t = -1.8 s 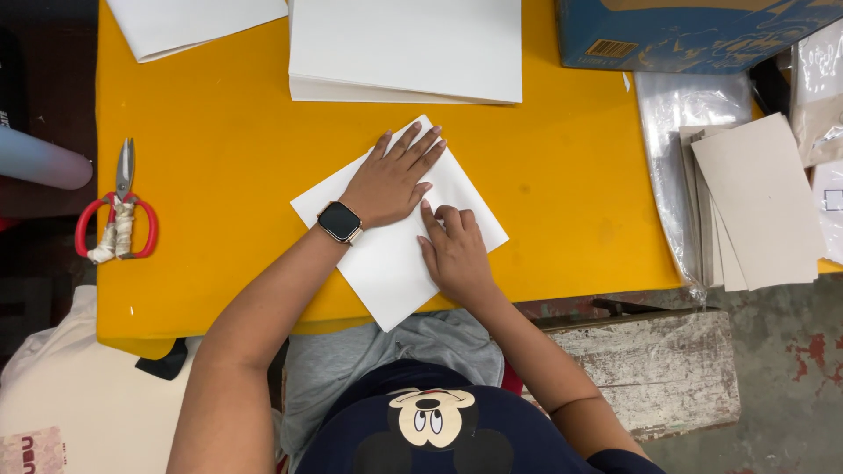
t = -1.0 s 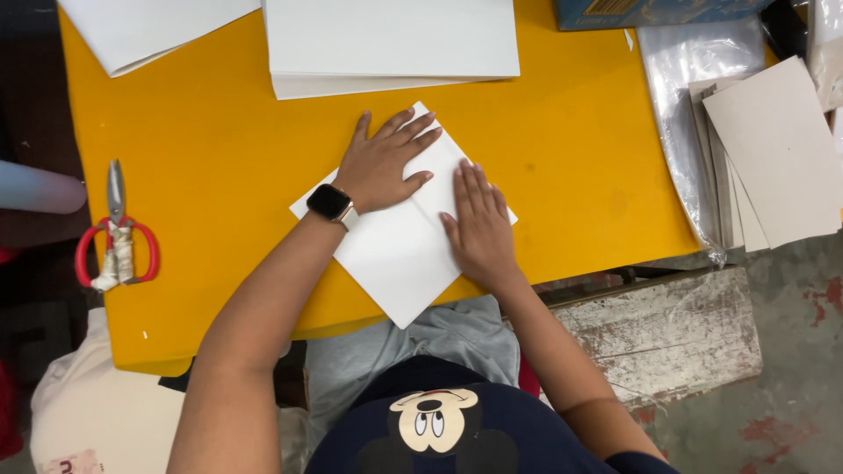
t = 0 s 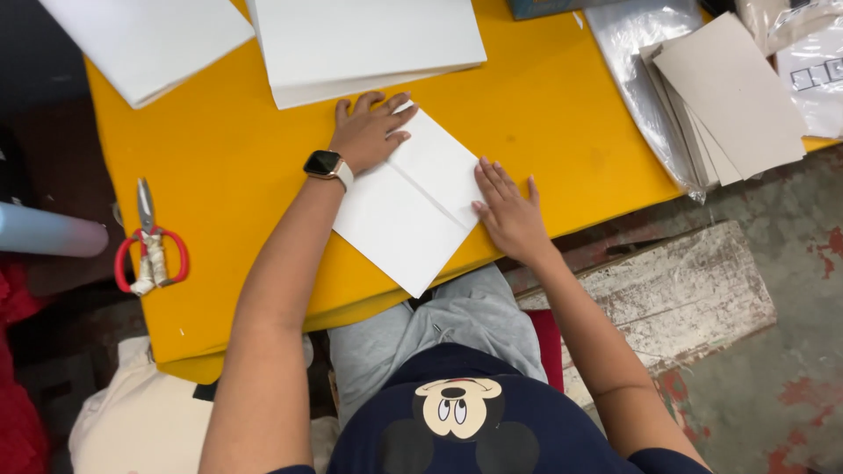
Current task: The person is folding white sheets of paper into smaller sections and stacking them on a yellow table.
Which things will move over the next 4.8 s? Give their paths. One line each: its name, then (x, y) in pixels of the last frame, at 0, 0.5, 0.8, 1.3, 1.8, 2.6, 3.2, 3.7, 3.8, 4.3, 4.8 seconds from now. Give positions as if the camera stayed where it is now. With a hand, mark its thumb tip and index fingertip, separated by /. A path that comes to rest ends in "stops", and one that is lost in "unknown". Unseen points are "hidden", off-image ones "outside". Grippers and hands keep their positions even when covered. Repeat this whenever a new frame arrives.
bundle of white paper sheets: (408, 201) (413, 193) (421, 121) (401, 160) (400, 167) (400, 167) (422, 153) (421, 190) (405, 186) (387, 180) (403, 170)
left hand: (404, 134)/(415, 112) (401, 131)/(402, 101) (345, 60)/(350, 39) (396, 255)/(381, 235) (399, 209)/(395, 204) (426, 242)/(392, 195) (351, 147)/(338, 121) (394, 189)/(354, 139) (338, 181)/(319, 144) (283, 183)/(279, 161) (310, 216)/(283, 189)
right hand: (476, 202)/(476, 168) (480, 174)/(482, 161) (531, 91)/(520, 85) (466, 234)/(464, 206) (413, 218)/(399, 188) (469, 235)/(457, 183) (535, 128)/(479, 137) (475, 192)/(474, 153) (475, 192)/(471, 158) (476, 195)/(470, 156) (494, 153)/(498, 117)

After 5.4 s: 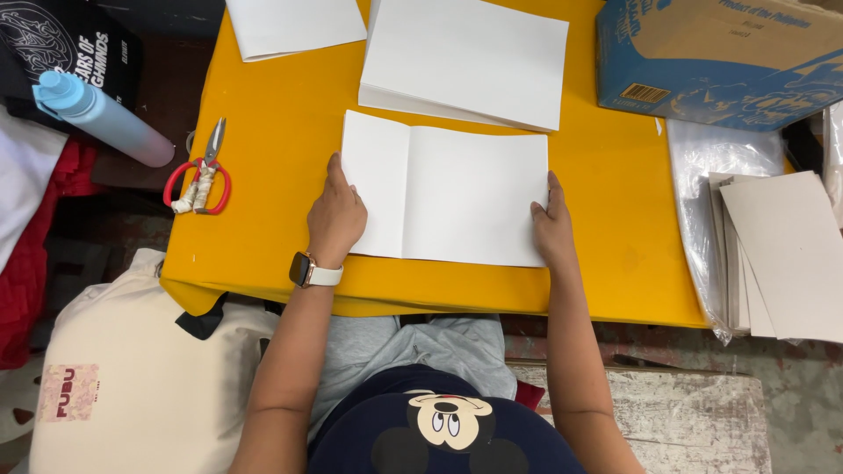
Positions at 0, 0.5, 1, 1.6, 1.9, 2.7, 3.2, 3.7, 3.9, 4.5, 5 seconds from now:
bundle of white paper sheets: (448, 192) (446, 190) (423, 198) (429, 192) (429, 181) (430, 189) (433, 215) (433, 220) (433, 224) stops
left hand: (346, 189)/(334, 158) (353, 196)/(337, 146) (367, 117)/(409, 73) (402, 111)/(405, 49) (358, 157)/(344, 145) (361, 148)/(359, 144) (360, 151)/(368, 147) (359, 157)/(367, 163) (361, 159)/(369, 171) (369, 173)/(371, 182) (365, 187)/(372, 184)
right hand: (537, 205)/(552, 176) (533, 213)/(559, 177) (529, 201)/(543, 172) (474, 152)/(470, 131) (471, 154)/(476, 126) (480, 158)/(480, 134) (471, 157)/(471, 140) (470, 155)/(469, 155) (472, 158)/(469, 162) (478, 163)/(471, 167) (465, 193)/(467, 170)

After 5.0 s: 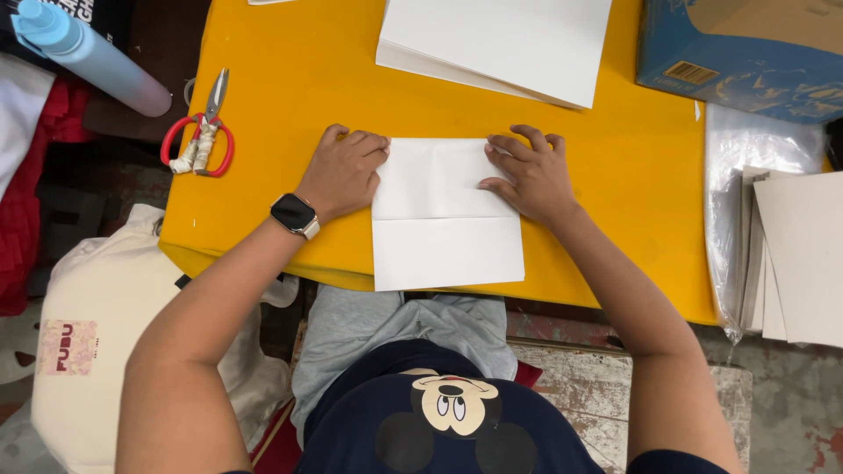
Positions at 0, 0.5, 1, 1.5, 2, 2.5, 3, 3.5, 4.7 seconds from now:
left hand: (378, 165)/(385, 161) (424, 178)/(418, 140) (420, 177)/(423, 143) (420, 176)/(421, 145) (422, 187)/(407, 149) (444, 152)/(435, 122) (463, 176)/(468, 148) (390, 169)/(401, 150) (375, 170)/(385, 147)
right hand: (484, 179)/(488, 153) (484, 183)/(491, 157) (483, 188)/(483, 146) (423, 166)/(427, 131) (471, 167)/(481, 139) (469, 178)/(509, 140) (502, 80)/(478, 128) (512, 86)/(498, 123) (531, 86)/(515, 123)

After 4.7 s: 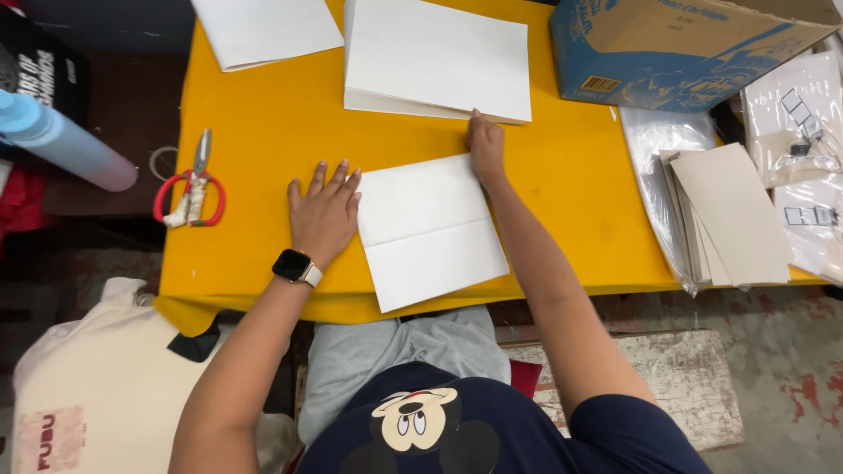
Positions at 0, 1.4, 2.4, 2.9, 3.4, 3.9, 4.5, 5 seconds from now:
bundle of white paper sheets: hidden (440, 44) (438, 169) (469, 156) (452, 145) (440, 139) (415, 211) (425, 205)
left hand: (356, 195)/(360, 175) (380, 99)/(374, 82) (387, 134)/(376, 136) (364, 164)/(370, 155) (362, 167)/(360, 152) (353, 152)/(344, 150) (361, 145)/(359, 122) (360, 137)/(371, 120)
right hand: (475, 108)/(468, 141) (459, 111)/(460, 95) (470, 229)/(464, 231) (559, 154)/(582, 126) (532, 161)/(554, 137) (514, 173)/(528, 147) (471, 164)/(472, 114) (436, 124)/(423, 118)

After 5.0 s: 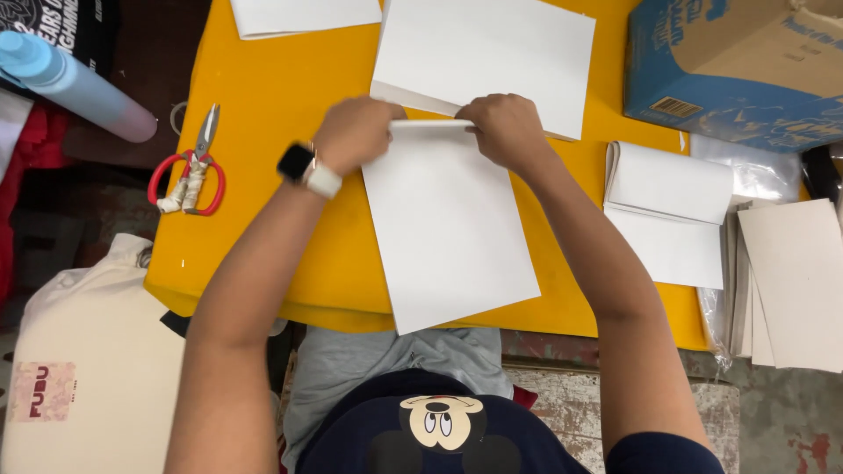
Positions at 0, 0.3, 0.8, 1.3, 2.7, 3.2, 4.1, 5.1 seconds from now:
bundle of white paper sheets: (445, 221) (453, 239) (451, 242) stops
left hand: (385, 135)/(401, 116) (409, 210)/(432, 185) (407, 246)/(433, 219) (423, 264)/(431, 222) (435, 200)/(436, 172) (434, 202)/(436, 173) (435, 202)/(437, 168) (408, 236)/(379, 188)
right hand: (475, 130)/(461, 121) (490, 188)/(467, 165) (494, 228)/(468, 200) (484, 240)/(465, 205) (447, 128)/(443, 174) (445, 132)/(439, 177) (509, 100)/(498, 138) (519, 56)/(501, 124)

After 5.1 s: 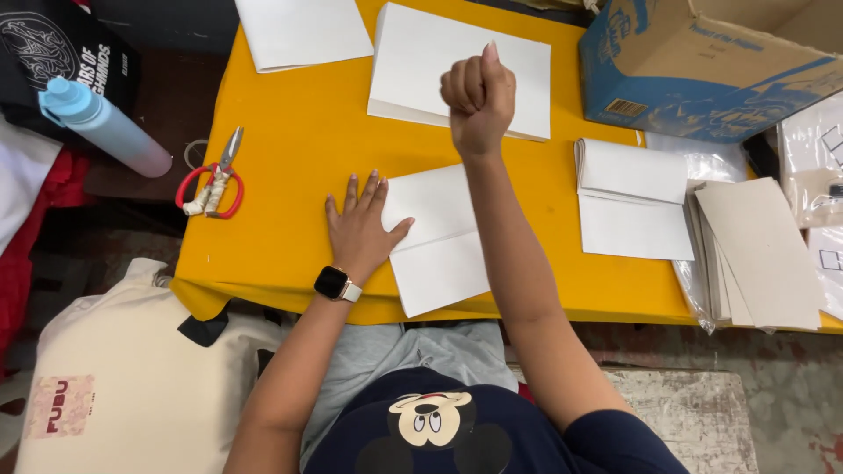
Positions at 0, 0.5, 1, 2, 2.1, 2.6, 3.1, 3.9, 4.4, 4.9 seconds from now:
bundle of white paper sheets: (433, 238) (433, 238) (433, 238) (433, 238) (433, 238) (433, 238) (433, 238) (443, 244) (448, 244) (452, 239)
left hand: (411, 219)/(383, 181) (409, 222)/(385, 186) (412, 219)/(388, 182) (414, 131)/(416, 164) (420, 140)/(410, 168) (420, 178)/(418, 173) (414, 184)/(422, 167) (421, 183)/(425, 172) (442, 174)/(439, 177) (443, 188)/(438, 165)
right hand: (489, 48)/(481, 106) (469, 113)/(467, 147) (479, 105)/(474, 143) (467, 119)/(462, 157) (465, 119)/(461, 157) (425, 120)/(423, 158) (468, 114)/(461, 145) (466, 184)/(471, 175) (466, 180)/(464, 170) (460, 164)/(467, 140)

